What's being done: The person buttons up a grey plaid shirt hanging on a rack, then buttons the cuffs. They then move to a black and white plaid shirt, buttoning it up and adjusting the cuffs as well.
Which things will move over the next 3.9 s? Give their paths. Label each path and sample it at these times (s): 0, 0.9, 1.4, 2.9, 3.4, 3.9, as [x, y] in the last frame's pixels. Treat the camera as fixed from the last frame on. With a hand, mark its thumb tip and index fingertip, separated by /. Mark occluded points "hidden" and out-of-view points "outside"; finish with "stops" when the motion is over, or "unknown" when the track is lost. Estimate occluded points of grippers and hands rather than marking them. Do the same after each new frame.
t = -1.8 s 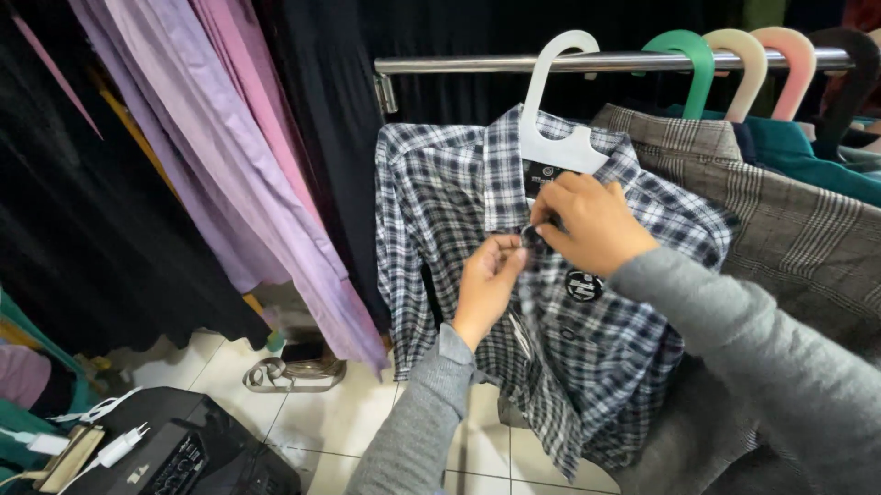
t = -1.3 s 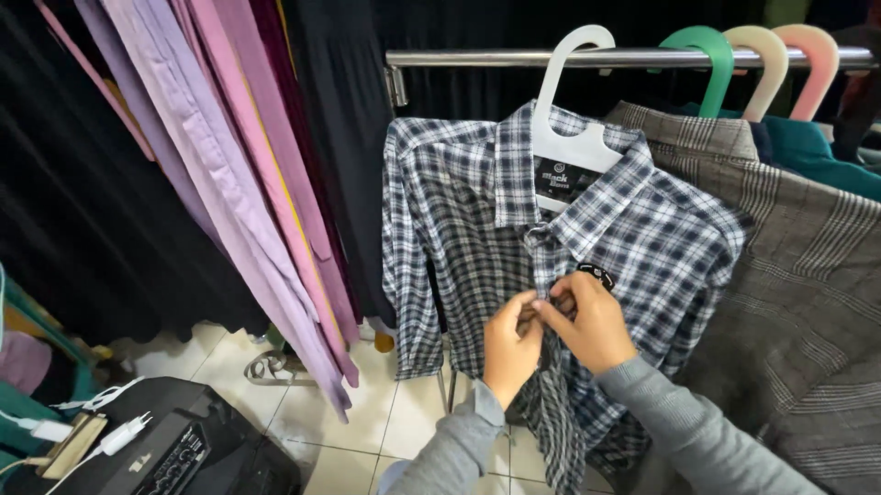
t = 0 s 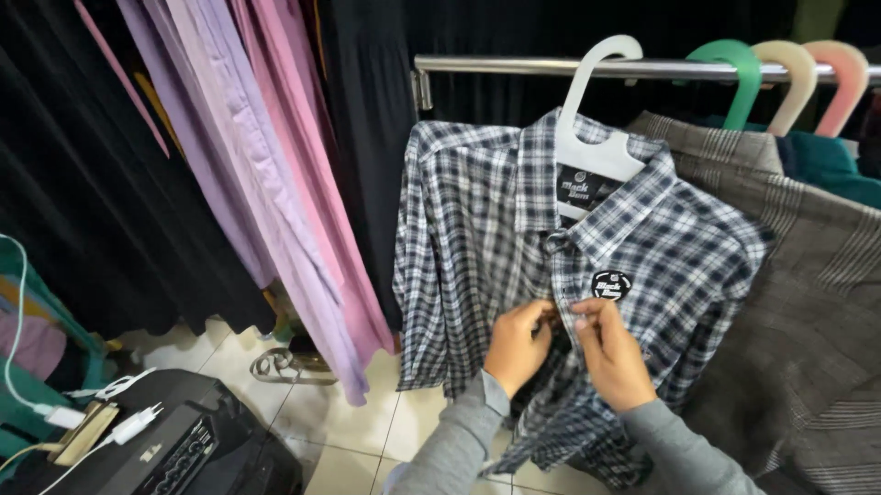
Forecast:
left hand: [546, 324]/[556, 309] [567, 310]/[567, 300] [530, 280]/[533, 267] [528, 286]/[539, 283] [535, 287]/[540, 282] [539, 285]/[545, 278]
right hand: [583, 321]/[576, 312] [574, 297]/[576, 287] [555, 284]/[567, 280] [540, 284]/[552, 288] [551, 278]/[545, 285] [568, 282]/[553, 285]

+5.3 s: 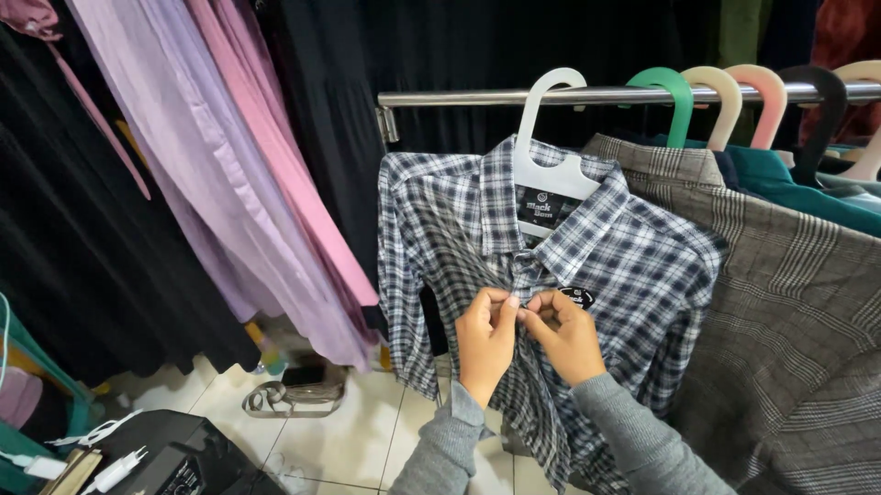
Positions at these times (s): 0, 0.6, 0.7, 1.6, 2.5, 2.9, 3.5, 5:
left hand: [513, 300]/[516, 300] [515, 302]/[515, 301] [517, 302]/[515, 301] [515, 355]/[509, 345] [526, 376]/[528, 374] [522, 378]/[527, 372] [523, 378]/[525, 378] [522, 380]/[521, 377]
right hand: [518, 313]/[527, 309] [529, 311]/[526, 314] [530, 309]/[528, 312] [541, 367]/[550, 372] [540, 384]/[541, 375] [546, 390]/[538, 380] [533, 388]/[537, 386] [518, 421]/[538, 391]

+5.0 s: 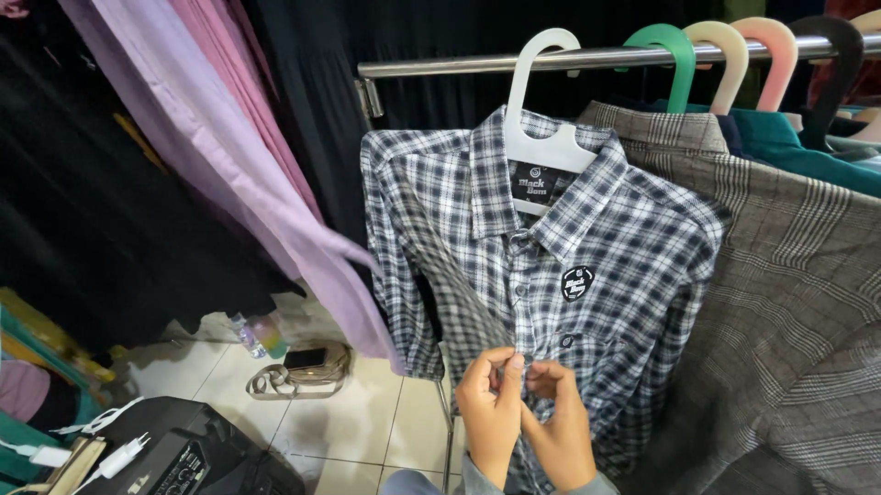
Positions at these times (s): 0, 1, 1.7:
left hand: [517, 359]/[515, 356] [514, 363]/[509, 345] [540, 403]/[528, 388]
right hand: [514, 398]/[534, 367] [549, 402]/[537, 363] [543, 407]/[530, 369]

